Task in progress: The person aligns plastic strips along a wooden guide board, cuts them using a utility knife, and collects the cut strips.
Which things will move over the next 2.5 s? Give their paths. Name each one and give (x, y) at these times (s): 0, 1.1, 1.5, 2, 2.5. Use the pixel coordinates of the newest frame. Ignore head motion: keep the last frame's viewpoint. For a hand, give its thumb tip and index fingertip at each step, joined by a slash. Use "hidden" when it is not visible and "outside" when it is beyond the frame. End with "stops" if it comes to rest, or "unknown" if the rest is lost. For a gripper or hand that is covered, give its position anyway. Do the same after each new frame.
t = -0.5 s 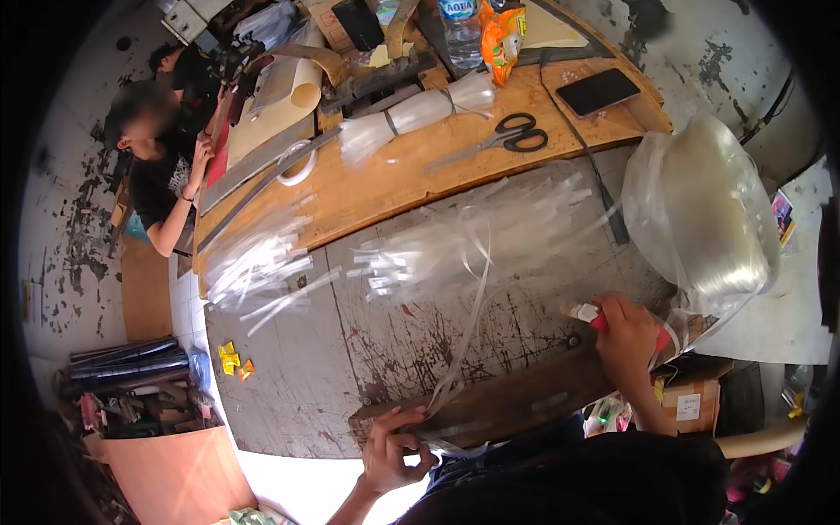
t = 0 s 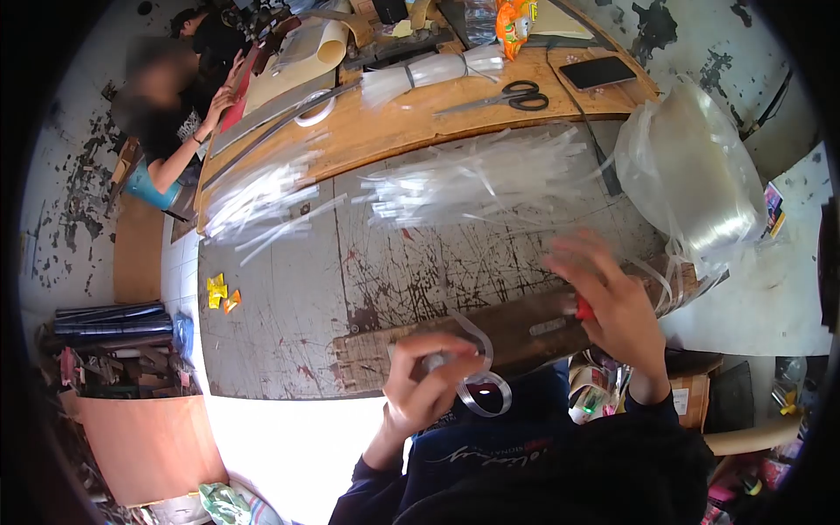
red utility knife: (587, 311) (649, 414) (605, 319) (593, 375) (637, 349)
long clear plastic strips: (483, 367) (446, 437) (414, 422) (432, 440) (447, 414)
left hand: (461, 357)/(471, 358) (270, 428)/(312, 405) (271, 362)/(297, 343) (310, 382)/(342, 345) (349, 371)/(376, 326)
right hand: (580, 309)/(558, 266) (624, 424)/(605, 408) (581, 357)/(575, 346) (565, 381)/(562, 374) (641, 326)/(638, 322)

